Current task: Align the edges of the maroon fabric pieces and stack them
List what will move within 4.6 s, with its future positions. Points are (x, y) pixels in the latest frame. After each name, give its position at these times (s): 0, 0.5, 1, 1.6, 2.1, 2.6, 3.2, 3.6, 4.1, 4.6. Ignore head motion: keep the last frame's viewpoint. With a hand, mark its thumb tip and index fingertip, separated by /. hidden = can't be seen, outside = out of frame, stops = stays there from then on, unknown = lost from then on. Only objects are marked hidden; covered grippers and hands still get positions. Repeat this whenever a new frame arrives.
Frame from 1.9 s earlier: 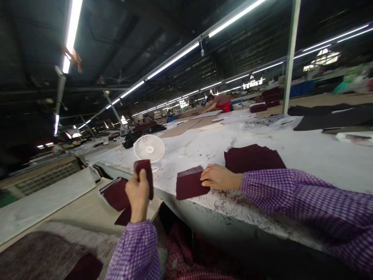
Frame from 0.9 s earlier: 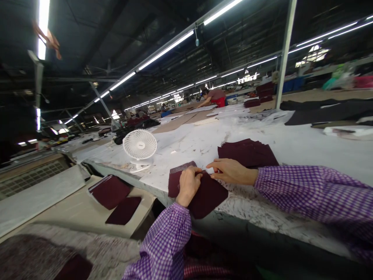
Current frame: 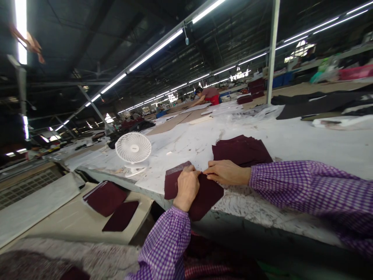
maroon fabric piece: (205, 197) (204, 196) (199, 197) (197, 198) (196, 200) (195, 192) (199, 198) (226, 158) (234, 151) (234, 151)
left hand: (197, 174)/(202, 176) (196, 173)/(201, 175) (182, 183)/(187, 184) (179, 185)/(182, 187) (172, 188)/(174, 187) (182, 202)/(180, 187) (180, 203)/(173, 180) (180, 198)/(180, 188) (173, 186)/(176, 190) (182, 175)/(182, 179)
right hand: (209, 177)/(207, 177) (208, 175)/(201, 175) (208, 174)/(199, 177) (199, 178)/(184, 183) (192, 180)/(177, 186) (196, 170)/(201, 171) (184, 195)/(180, 191) (210, 147)/(202, 144) (190, 187)/(191, 182) (184, 166)/(188, 167)

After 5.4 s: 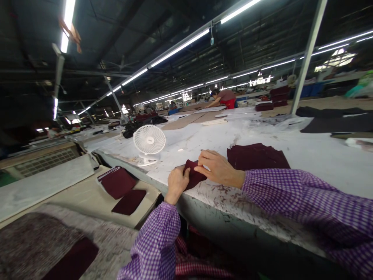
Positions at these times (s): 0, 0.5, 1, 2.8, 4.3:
maroon fabric piece: (193, 174) (175, 171) (160, 168) (193, 190) (213, 197)
right hand: (195, 172)/(199, 171) (200, 180)/(198, 177) (197, 170)/(200, 176) (185, 147)/(185, 146) (226, 183)/(216, 185)

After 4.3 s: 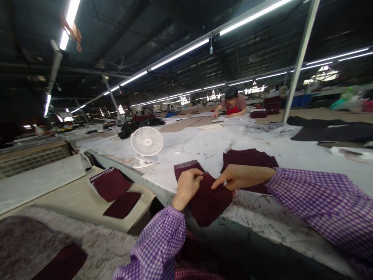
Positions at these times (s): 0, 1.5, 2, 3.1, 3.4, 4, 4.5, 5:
maroon fabric piece: (209, 200) (212, 204) (210, 202) (209, 202) (209, 203) (208, 204) (208, 201) (212, 188)
left hand: (202, 177)/(205, 177) (205, 179)/(208, 183) (193, 184)/(197, 187) (186, 189)/(188, 191) (182, 189)/(185, 189) (180, 190)/(184, 180) (186, 194)/(189, 190) (191, 187)/(192, 181)

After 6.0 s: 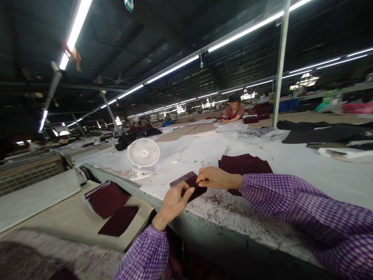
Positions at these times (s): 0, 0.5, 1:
maroon fabric piece: (191, 187) (182, 185) (167, 185)
left hand: (193, 188)/(190, 193) (174, 178)/(173, 183) (154, 175)/(153, 176)
right hand: (199, 184)/(197, 187) (196, 189)/(192, 184) (188, 178)/(186, 172)

